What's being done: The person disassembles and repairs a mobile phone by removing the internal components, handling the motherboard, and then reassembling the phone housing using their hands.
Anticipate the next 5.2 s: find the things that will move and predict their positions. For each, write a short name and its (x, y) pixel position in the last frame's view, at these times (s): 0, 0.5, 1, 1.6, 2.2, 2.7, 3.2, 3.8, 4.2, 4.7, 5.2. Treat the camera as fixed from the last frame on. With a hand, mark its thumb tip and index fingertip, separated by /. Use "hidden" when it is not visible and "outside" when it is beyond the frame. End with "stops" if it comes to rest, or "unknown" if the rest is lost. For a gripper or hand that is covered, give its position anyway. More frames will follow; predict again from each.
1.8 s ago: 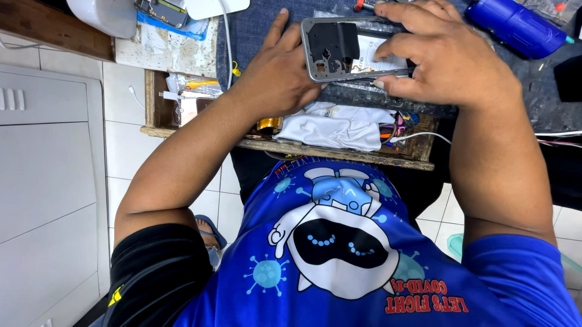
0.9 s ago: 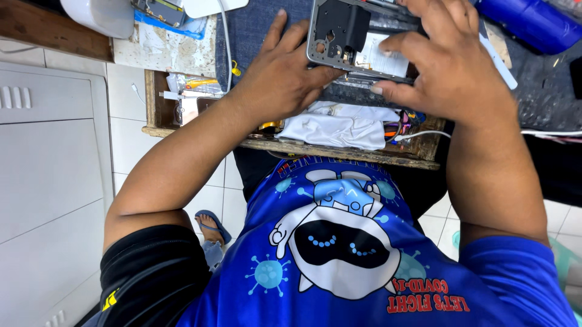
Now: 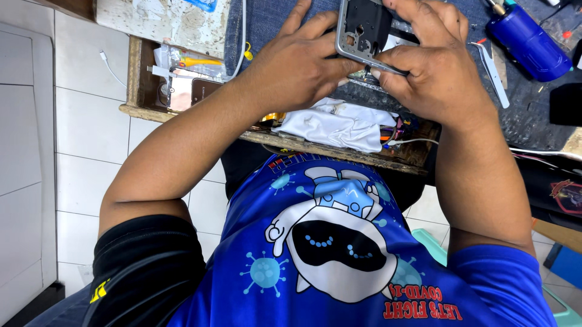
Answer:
grey phone housing frame: (391, 36) (392, 38) (390, 37) (388, 34) (393, 34) (383, 35) (380, 33) (385, 44) (385, 50) (375, 48) (369, 44)
left hand: (342, 82)/(355, 67) (341, 78)/(355, 67) (344, 84)/(356, 67) (346, 83)/(360, 64) (346, 82)/(350, 66) (340, 65)/(333, 51) (337, 63)/(332, 50) (330, 58)/(329, 52) (339, 87)/(318, 55) (342, 73)/(319, 49) (343, 69)/(319, 45)
right hand: (384, 77)/(380, 66) (383, 77)/(380, 69) (380, 77)/(376, 66) (376, 75)/(372, 63) (381, 79)/(375, 64) (385, 77)/(375, 63) (386, 76)/(377, 64) (392, 87)/(390, 70) (393, 95)/(387, 73) (387, 96)/(372, 66) (383, 92)/(369, 65)

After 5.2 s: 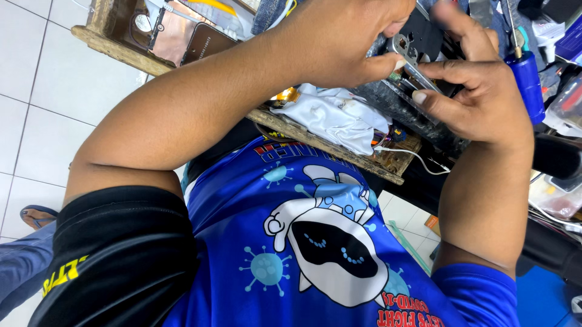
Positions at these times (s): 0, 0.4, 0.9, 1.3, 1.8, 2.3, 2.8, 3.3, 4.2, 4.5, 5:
grey phone housing frame: (429, 47) (432, 50) (429, 46) (428, 47) (431, 54) (431, 62) stops
left hand: (393, 65)/(380, 31) (389, 65)/(379, 32) (389, 62)/(380, 30) (386, 62)/(381, 31) (377, 70)/(384, 37) (376, 86)/(437, 10) (377, 89)/(437, 8) (377, 90)/(434, 10) (379, 92)/(435, 13) (382, 90)/(436, 10) (385, 85)/(438, 14)
right hand: (418, 100)/(416, 69) (417, 102)/(416, 70) (417, 97)/(412, 70) (416, 94)/(413, 69) (413, 103)/(412, 73) (402, 109)/(407, 78) (402, 120)/(408, 83) (400, 121)/(407, 81) (402, 115)/(407, 81) (416, 111)/(410, 79) (430, 104)/(415, 81)

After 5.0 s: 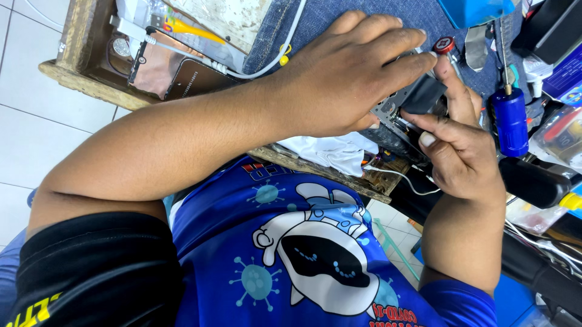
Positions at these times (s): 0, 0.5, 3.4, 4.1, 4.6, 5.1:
grey phone housing frame: (424, 102) (424, 103) hidden (458, 106) (443, 82) (441, 83)
left hand: (378, 118)/(432, 58) (370, 128)/(432, 62) (405, 146)/(431, 93) (407, 117)/(486, 49) (391, 100)/(468, 18) (394, 102)/(469, 15)
right hand: (422, 137)/(407, 115) (404, 144)/(402, 114) (380, 142)/(386, 111) (419, 148)/(429, 120) (416, 131)/(425, 102) (425, 128)/(428, 105)

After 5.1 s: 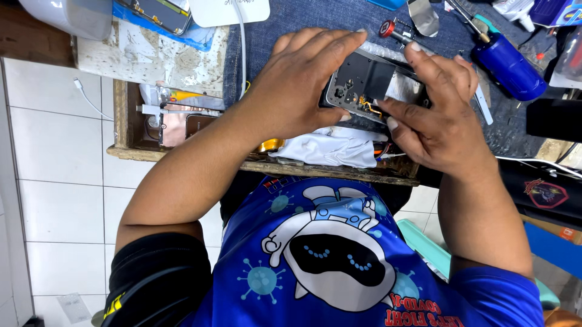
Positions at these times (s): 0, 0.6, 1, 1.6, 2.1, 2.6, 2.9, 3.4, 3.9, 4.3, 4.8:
grey phone housing frame: (382, 86) (390, 86) (393, 85) (390, 85) (391, 86) (391, 84) (389, 83) (382, 83) (370, 84) (365, 85) (374, 82)
right hand: (392, 128)/(385, 107) (381, 132)/(377, 105) (387, 135)/(383, 107) (374, 143)/(373, 106) (376, 147)/(376, 108) (373, 145)/(376, 106) (370, 144)/(375, 105) (361, 139)/(377, 103) (352, 138)/(374, 100) (352, 132)/(377, 106) (360, 133)/(374, 105)

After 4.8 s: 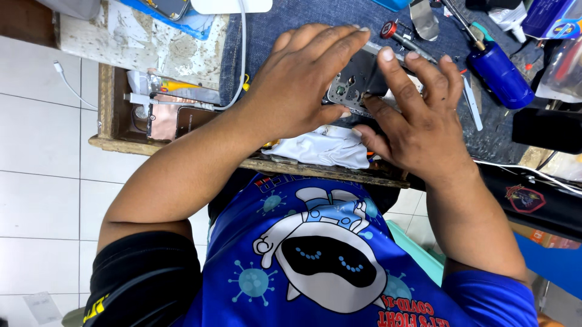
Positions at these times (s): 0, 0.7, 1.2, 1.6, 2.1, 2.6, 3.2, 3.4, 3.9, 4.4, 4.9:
grey phone housing frame: (375, 82) (382, 88) (390, 87) (391, 84) (386, 81) (395, 83) (418, 70) (434, 62) (443, 58) (441, 50) (438, 50)
phone body with white battery: (389, 93) (389, 93) (396, 89) (394, 83) (391, 81) (398, 85) (415, 62) (430, 56) (438, 52) (436, 43) (433, 45)
clear bubble wrap sheet: (373, 49) (373, 49) (373, 49) (373, 49) (373, 49) (373, 49) (417, 86) (431, 73) hidden hidden hidden
left hand: (343, 114)/(365, 31) (341, 118)/(363, 33) (343, 118)/(364, 43) (328, 124)/(361, 48) (329, 135)/(363, 61) (344, 121)/(380, 52) (373, 76)/(382, 35) (390, 69)/(407, 24) (405, 56)/(421, 34) (414, 64)/(434, 27) (408, 61)/(429, 27)
right hand: (358, 133)/(372, 105) (402, 134)/(428, 80) (411, 131)/(435, 80) (410, 128)/(438, 80) (402, 130)/(428, 77) (409, 127)/(431, 76) (434, 103)/(461, 68) (451, 79)/(474, 61) (461, 67)/(478, 56) (447, 66)/(467, 45) (449, 60)/(463, 47)

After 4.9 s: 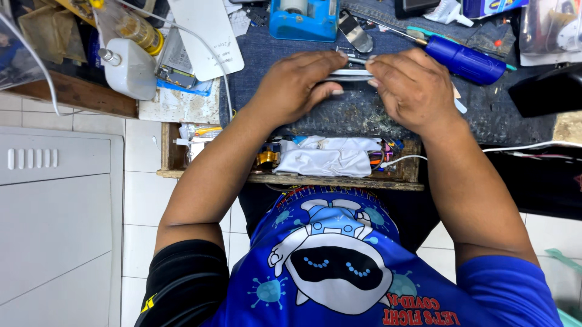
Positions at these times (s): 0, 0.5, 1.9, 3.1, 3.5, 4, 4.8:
grey phone housing frame: (356, 74) (327, 77) (375, 97) (352, 111) (348, 109) (343, 91) (343, 111)
phone body with white battery: (356, 72) (328, 74) (379, 90) (357, 108) (355, 104) (351, 84) (343, 102)
clear bubble wrap sheet: hidden hidden (369, 128) hidden hidden hidden (369, 95)
left hand: (338, 86)/(342, 61) (320, 86)/(318, 66) (355, 120)/(368, 103) (324, 158)/(322, 151) (329, 152)/(329, 144) (325, 128)/(326, 114) (331, 144)/(323, 145)
right hand: (375, 78)/(374, 67) (343, 86)/(343, 68) (376, 114)/(382, 110) (338, 153)/(344, 149) (337, 141)/(340, 143) (333, 117)/(338, 113) (356, 136)/(362, 136)

